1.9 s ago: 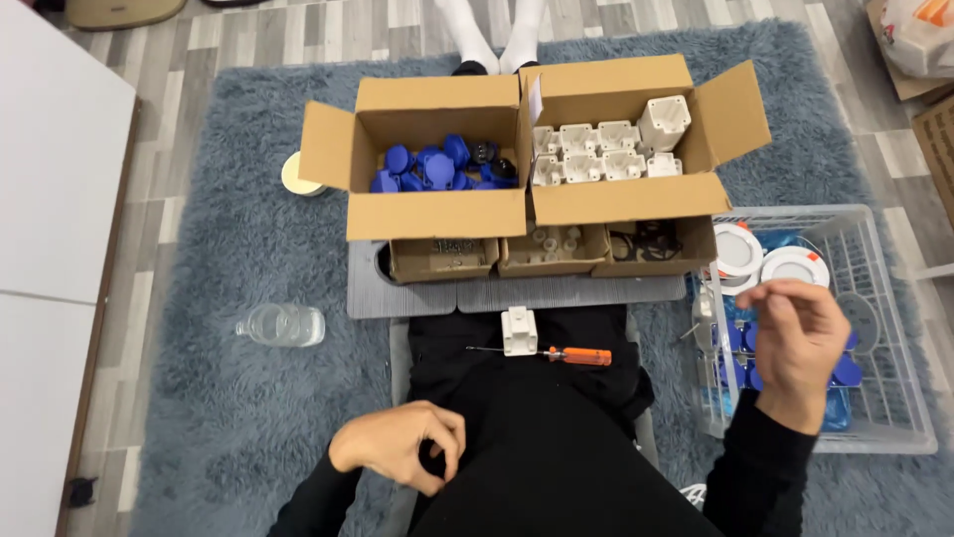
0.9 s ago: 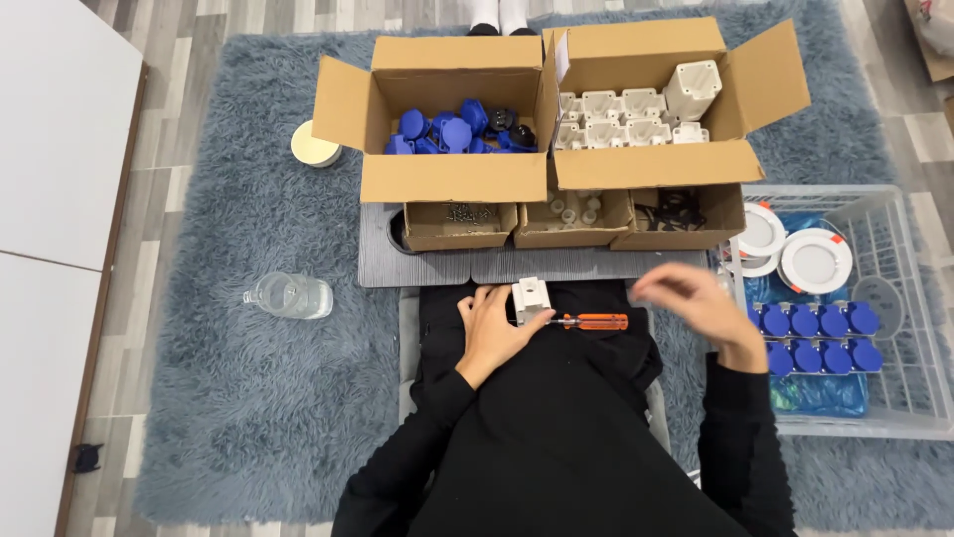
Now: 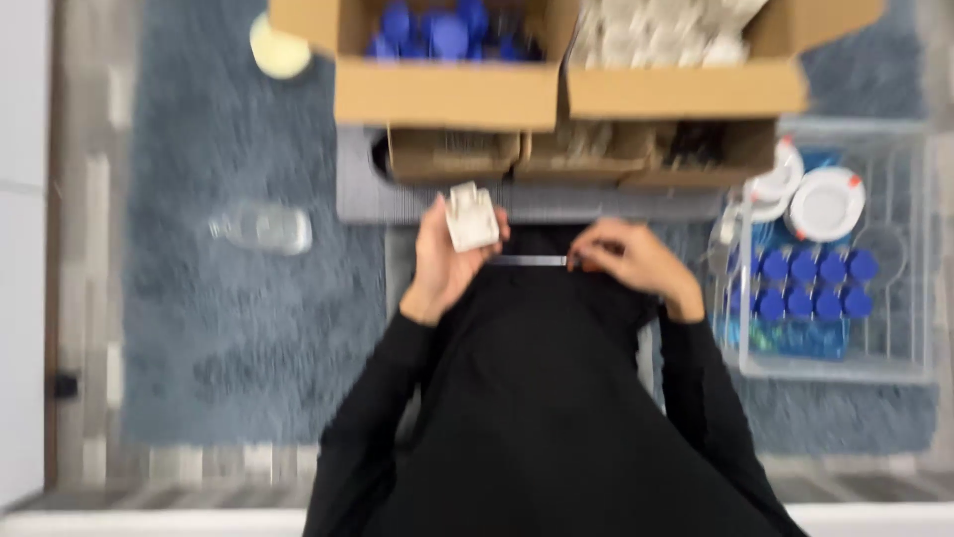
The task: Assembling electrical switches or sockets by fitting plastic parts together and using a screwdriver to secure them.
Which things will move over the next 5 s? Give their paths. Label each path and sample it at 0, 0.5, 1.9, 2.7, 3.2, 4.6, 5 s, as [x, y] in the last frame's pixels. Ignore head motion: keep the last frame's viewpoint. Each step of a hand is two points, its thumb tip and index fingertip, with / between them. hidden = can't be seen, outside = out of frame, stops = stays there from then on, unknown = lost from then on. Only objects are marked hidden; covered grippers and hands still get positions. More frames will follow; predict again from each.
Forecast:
white plastic socket housing: [471, 218] [485, 218] [527, 201] [529, 196] stops
left hand: [436, 195]/[482, 194] [440, 192]/[489, 191] [543, 222]/[521, 178] stops
right hand: [582, 254]/[576, 249] [575, 241]/[569, 236] [549, 211]/[545, 209] [551, 205]/[547, 199] stops

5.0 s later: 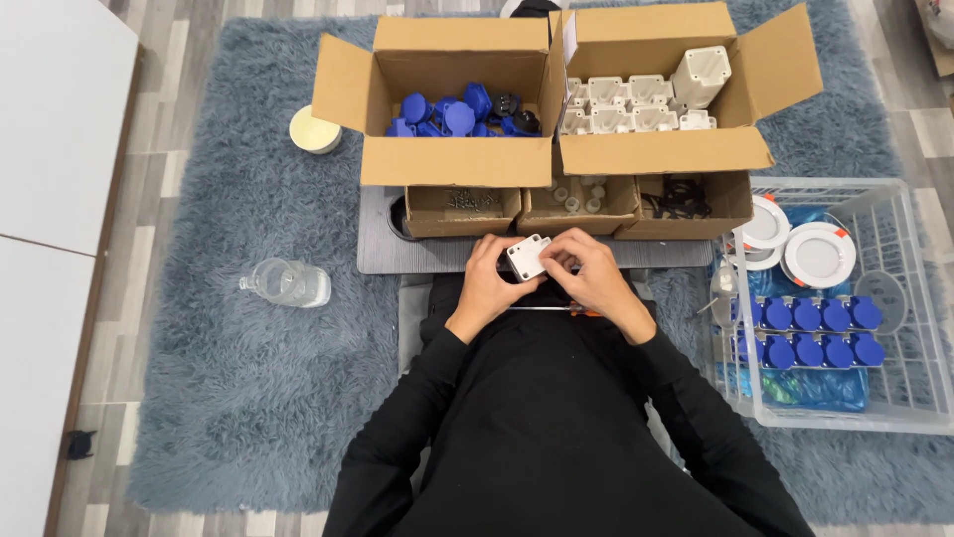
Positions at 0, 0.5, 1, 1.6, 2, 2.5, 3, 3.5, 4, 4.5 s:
white plastic socket housing: [528, 257] [527, 256] [527, 260] [526, 263] [526, 263] [530, 262] [589, 224] [727, 80] hidden hidden
left hand: [540, 283]/[524, 244] [543, 281]/[525, 243] [542, 283]/[523, 249] [542, 285]/[521, 250] [540, 284]/[521, 249] [541, 285]/[525, 245] [585, 251]/[584, 193] [670, 104]/[718, 66] [655, 109]/[680, 90] unknown
right hand: [547, 264]/[545, 260] [535, 253]/[532, 249] [524, 247]/[521, 243] [524, 250]/[521, 247] [521, 249]/[520, 246] [538, 247]/[531, 242] [582, 254]/[583, 255] [589, 253]/[587, 244] [580, 257]/[583, 245] [610, 262]/[609, 249]

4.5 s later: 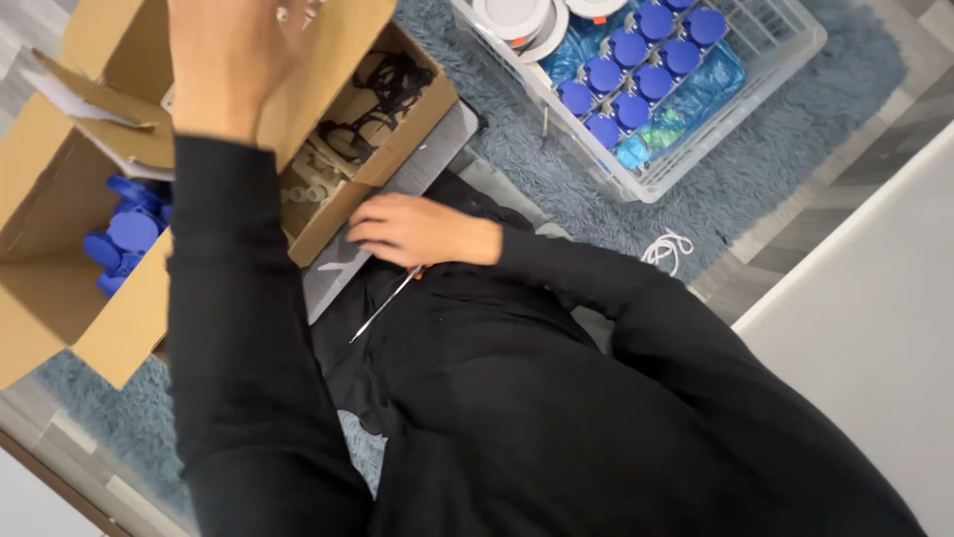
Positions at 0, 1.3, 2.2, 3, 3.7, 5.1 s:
white socket with blue cap: [602, 130] [636, 105] [357, 307] [326, 301] [330, 301] [338, 293]
right hand: [372, 243]/[358, 236] [615, 106]/[636, 94] [368, 309]/[344, 296] [380, 265]/[358, 246] [369, 284]/[341, 272] [352, 314]/[311, 287]

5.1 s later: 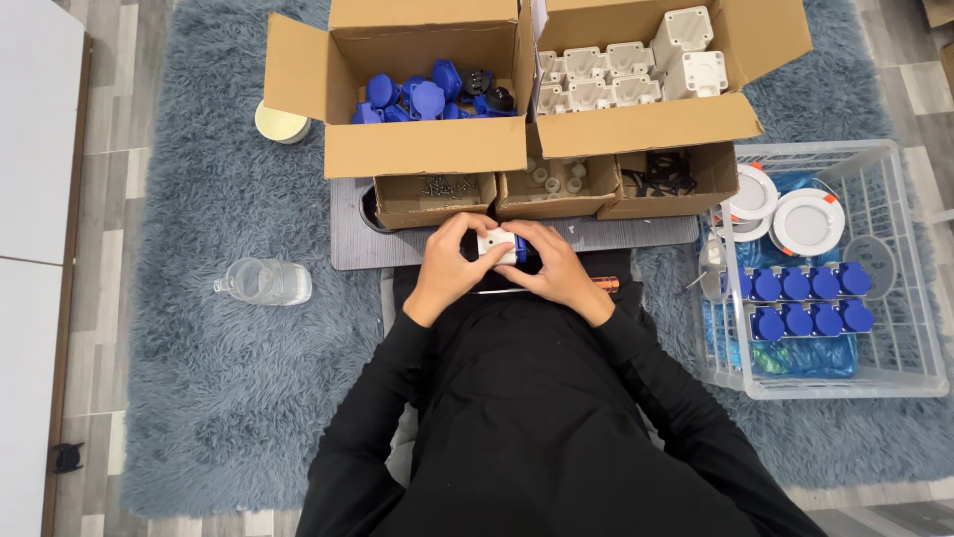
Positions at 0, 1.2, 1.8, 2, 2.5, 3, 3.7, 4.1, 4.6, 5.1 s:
orange-handled screwdriver: [599, 283] [599, 283] [599, 283] [599, 283] [599, 283] [599, 283] [599, 283] [558, 287] [609, 276] [620, 262]
left hand: [508, 246]/[487, 237] [498, 248]/[496, 234] [494, 250]/[496, 229] [495, 246]/[495, 229] [564, 187]/[567, 181] [531, 255]/[527, 239] [515, 254]/[512, 242] [517, 257]/[516, 242] stops
right hand: [499, 269]/[503, 226] [498, 269]/[502, 226] [498, 268]/[502, 225] [497, 269]/[502, 225] [496, 267]/[509, 233] [500, 267]/[505, 226] [526, 283]/[529, 241] [572, 295]/[568, 279] [632, 276]/[626, 263] [652, 261]/[643, 250]

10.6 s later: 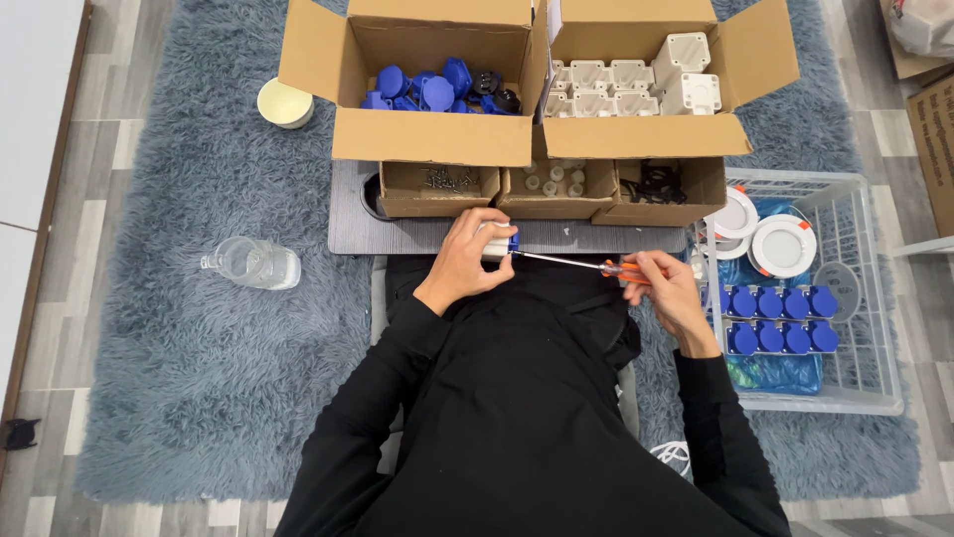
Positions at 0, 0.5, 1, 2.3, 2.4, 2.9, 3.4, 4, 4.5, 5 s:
orange-handled screwdriver: [613, 268] [614, 268] [614, 269] [623, 269] [626, 269] [630, 266] [636, 261] [627, 260] [620, 266] [615, 265]
left hand: [509, 257]/[514, 232] [508, 256]/[515, 230] [509, 255]/[515, 229] [524, 252]/[526, 226] [530, 252]/[532, 231] [524, 236]/[522, 232] [495, 224]/[501, 205] [513, 259]/[520, 221] [510, 267]/[512, 244] [519, 254]/[511, 246]
right hand: [641, 255]/[628, 255] [644, 256]/[632, 252] [642, 257]/[632, 254] [643, 276]/[646, 264] [646, 275]/[649, 263] [653, 274]/[653, 263] [659, 270]/[658, 257] [662, 262]/[653, 252] [654, 264]/[645, 256] [648, 264]/[640, 255]

